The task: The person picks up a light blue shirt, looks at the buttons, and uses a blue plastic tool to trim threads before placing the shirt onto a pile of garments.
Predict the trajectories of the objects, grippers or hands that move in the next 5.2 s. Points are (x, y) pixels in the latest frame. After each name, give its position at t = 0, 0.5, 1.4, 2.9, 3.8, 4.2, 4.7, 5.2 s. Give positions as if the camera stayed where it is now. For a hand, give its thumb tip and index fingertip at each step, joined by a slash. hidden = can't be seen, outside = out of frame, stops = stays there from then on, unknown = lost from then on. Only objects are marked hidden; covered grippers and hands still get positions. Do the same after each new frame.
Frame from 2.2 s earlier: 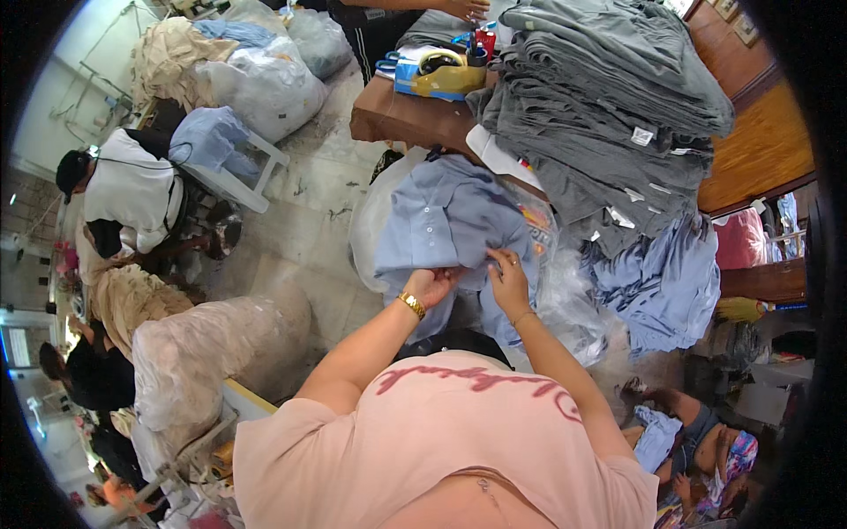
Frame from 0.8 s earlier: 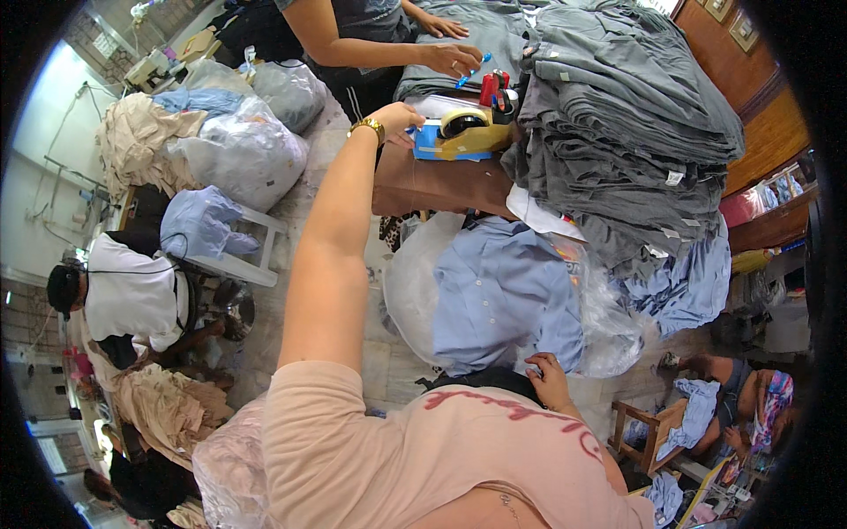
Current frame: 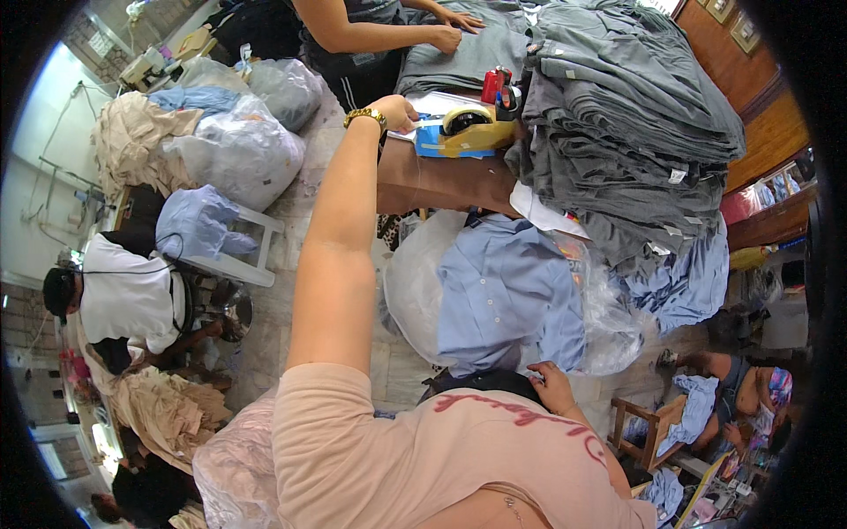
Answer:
light blue button shirt: (507, 294) (507, 294) (507, 294) (546, 304) (648, 377) (630, 383) (624, 380) (630, 372)
small metal thread snips: (536, 377) (551, 374) hidden (646, 365) (682, 392) hidden hidden hidden
piece of clear tape: (426, 123) (472, 203) (550, 385) hidden (685, 369) (661, 381) (658, 388) (666, 386)
left hand: (412, 128)/(414, 120) (386, 125)/(392, 114) (540, 395)/(547, 359) (538, 281)/(544, 276) (671, 376)/(674, 363) (655, 391)/(657, 381) (654, 396)/(656, 386) (658, 391)/(662, 379)
right hand: (533, 379)/(531, 369) (550, 376)/(548, 368) (556, 389)/(556, 382) (636, 363)/(640, 359) (688, 368)/(688, 366) (664, 381)/(666, 380) (661, 391)/(664, 388) (676, 386)/(680, 382)

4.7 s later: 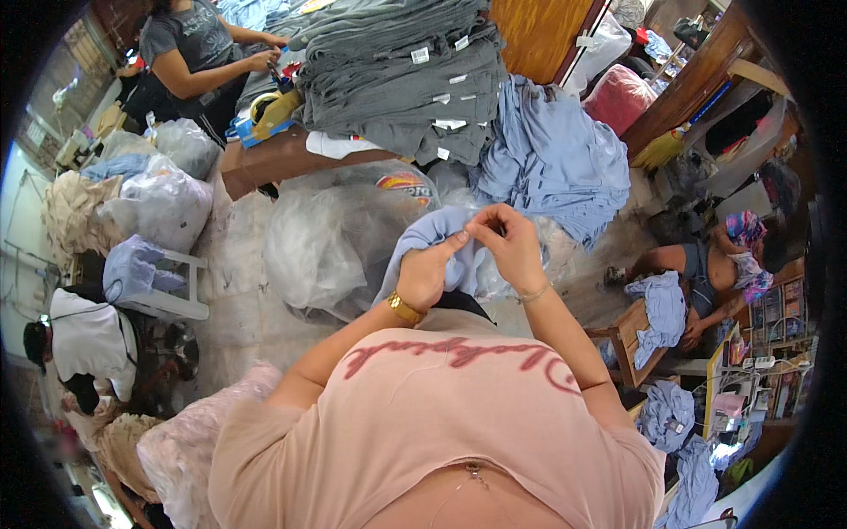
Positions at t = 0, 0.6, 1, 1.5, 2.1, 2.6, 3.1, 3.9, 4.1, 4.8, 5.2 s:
light blue button shirt: (431, 238) (428, 224) (430, 216) (438, 210) (436, 210) (439, 201) (446, 204) (440, 209) stops
small metal thread snips: hidden hidden hidden hidden hidden (522, 229) (544, 236) (521, 252) (523, 245) hidden hidden
piece of clear tape: (468, 226) (467, 214) (480, 201) (475, 200) (486, 195) (524, 196) (537, 206) (519, 212) (513, 206) (474, 211) (482, 206)
left hand: (464, 234)/(468, 226) (460, 224)/(464, 214) (456, 213)/(459, 205) (465, 211)/(464, 198) (463, 209)/(465, 203) (463, 204)/(464, 199) (465, 208)/(463, 196) (464, 211)/(463, 200) (463, 212)/(462, 203) (469, 221)/(470, 213) (472, 216)/(474, 208)
right hand: (475, 228)/(480, 224) (481, 210)/(487, 206) (483, 197)/(491, 195) (481, 198)/(485, 195) (482, 198)/(487, 198) (525, 193)/(529, 192) (544, 205)/(546, 200) (528, 215)/(531, 211) (517, 214)/(518, 207) (479, 212)/(483, 209) (486, 205)/(490, 203)

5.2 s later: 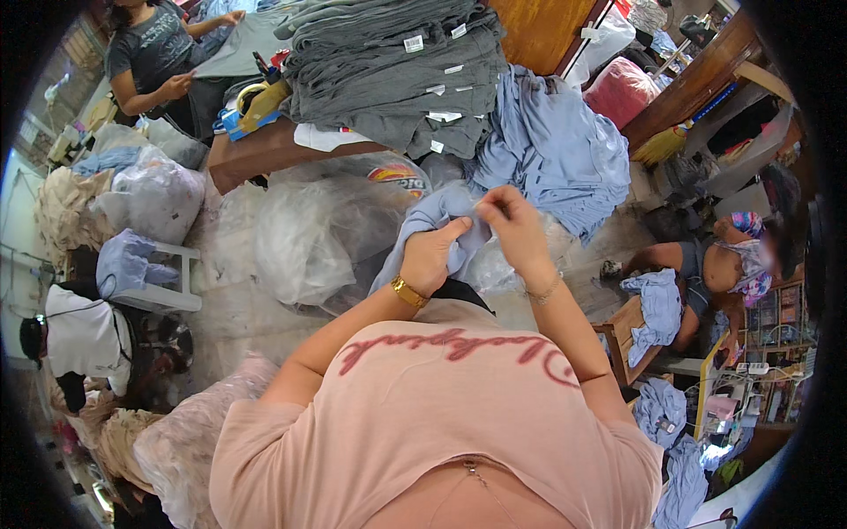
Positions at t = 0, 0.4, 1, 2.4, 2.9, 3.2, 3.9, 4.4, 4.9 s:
light blue button shirt: (433, 217) (432, 213) (425, 210) (422, 221) (420, 220) (419, 219) (418, 221) (416, 221) (404, 225)
left hand: (465, 219)/(468, 211) (465, 219)/(463, 215) (459, 211)/(456, 205) (456, 220)/(456, 222) (458, 225)/(460, 222) (460, 225)/(461, 221) (450, 217)/(448, 217) (438, 215)/(438, 201) (448, 224)/(450, 219)
right hand: (481, 207)/(485, 205) (491, 203)/(496, 200) (485, 196)/(489, 191) (470, 221)/(469, 215) (469, 221)/(472, 216) (468, 221)/(471, 218) (468, 220)/(471, 214) (478, 217)/(480, 213) (454, 219)/(460, 215)

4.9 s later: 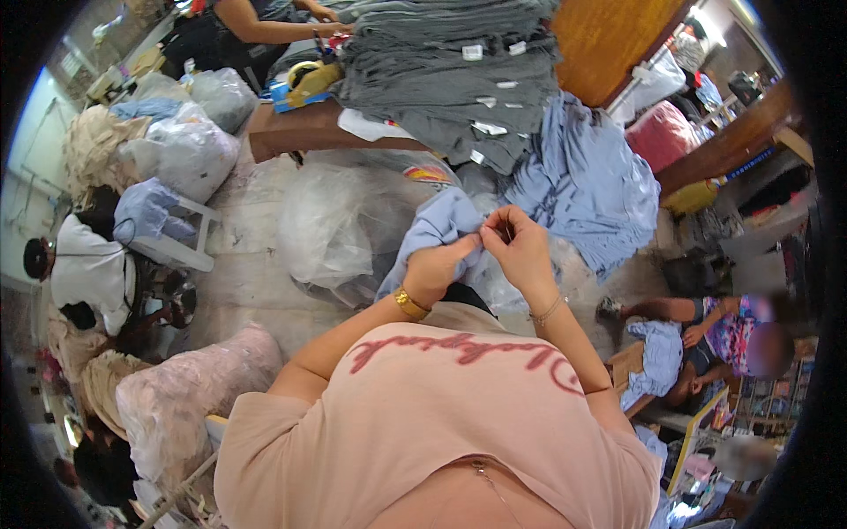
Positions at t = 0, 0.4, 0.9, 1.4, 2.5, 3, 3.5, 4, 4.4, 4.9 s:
light blue button shirt: (437, 226) (414, 231) (400, 237) (391, 241) (356, 239) (375, 234) (414, 239) (442, 255) (425, 255) (309, 220)
piece of clear tape: hidden hidden hidden hidden (431, 247) (434, 226) (458, 230) hidden hidden hidden
left hand: (479, 233)/(482, 229) (457, 239)/(457, 236) (443, 238)/(445, 233) (437, 246)/(438, 238) (388, 225)/(389, 214) (393, 223)/(398, 211) (454, 239)/(453, 227) (483, 248)/(475, 234) (466, 239)/(461, 232) (306, 207)/(302, 196)
right hand: (485, 230)/(492, 227) (464, 233)/(469, 228) (452, 229)/(455, 224) (447, 234)/(449, 230) (435, 244)/(440, 228) (439, 227)/(442, 200) (466, 227)/(467, 201) (491, 243)/(490, 219) (475, 232)/(472, 214) (350, 101)/(345, 85)

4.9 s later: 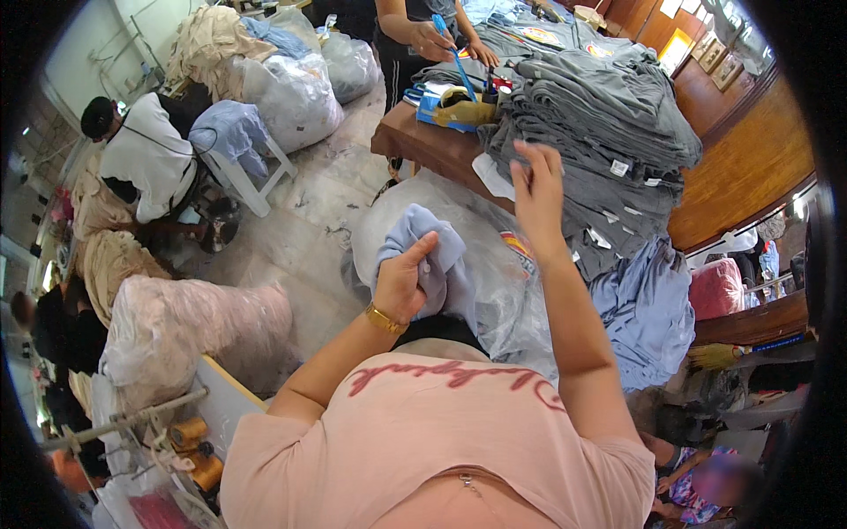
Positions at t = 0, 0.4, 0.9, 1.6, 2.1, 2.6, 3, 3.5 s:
light blue button shirt: (429, 251) (402, 222) (459, 238) (542, 288) (536, 291) (527, 293) stops
blue toothbrush: (455, 58) (478, 59) (535, 254) (578, 313) (567, 315) (560, 317) (579, 324) (622, 318)
left hand: (433, 238)/(432, 226) (418, 221)/(417, 205) (479, 250)/(481, 230) (555, 298)/(563, 286) (549, 304)/(552, 296) (543, 307)/(546, 297) (542, 304)/(547, 295) (551, 310)/(555, 299)
right hand: (515, 165)/(518, 148) (478, 86)/(490, 85) (550, 268)/(546, 287) (584, 331)/(582, 345) (583, 334)/(581, 347) (577, 333)/(577, 343) (587, 338)/(587, 348) (589, 338)/(594, 318)

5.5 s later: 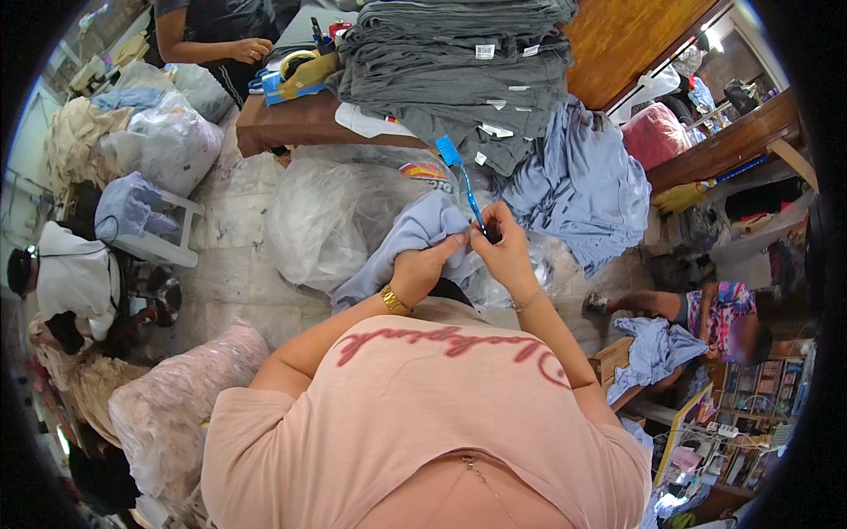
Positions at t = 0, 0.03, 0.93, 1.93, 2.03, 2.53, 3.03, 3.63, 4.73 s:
light blue button shirt: (418, 231) (418, 232) (424, 231) (415, 235) (417, 232) (416, 229) (406, 232) (394, 223) (395, 224)
blue toothbrush: (466, 184) (463, 185) (497, 195) (462, 197) (462, 199) (466, 191) (449, 181) (436, 253) (450, 173)
left hand: (459, 238)/(466, 234) (460, 238)/(467, 234) (459, 231)/(460, 226) (458, 244)/(461, 242) (456, 244)/(457, 243) (453, 247)/(453, 239) (448, 234)/(451, 233) (415, 210)/(418, 209) (433, 228)/(435, 213)
right hand: (470, 233)/(483, 225) (471, 234)/(483, 227) (488, 241)/(500, 229) (471, 236)/(484, 231) (471, 237)/(484, 230) (468, 236)/(479, 229) (460, 230)/(470, 222) (447, 255)/(458, 246) (449, 220)/(456, 209)

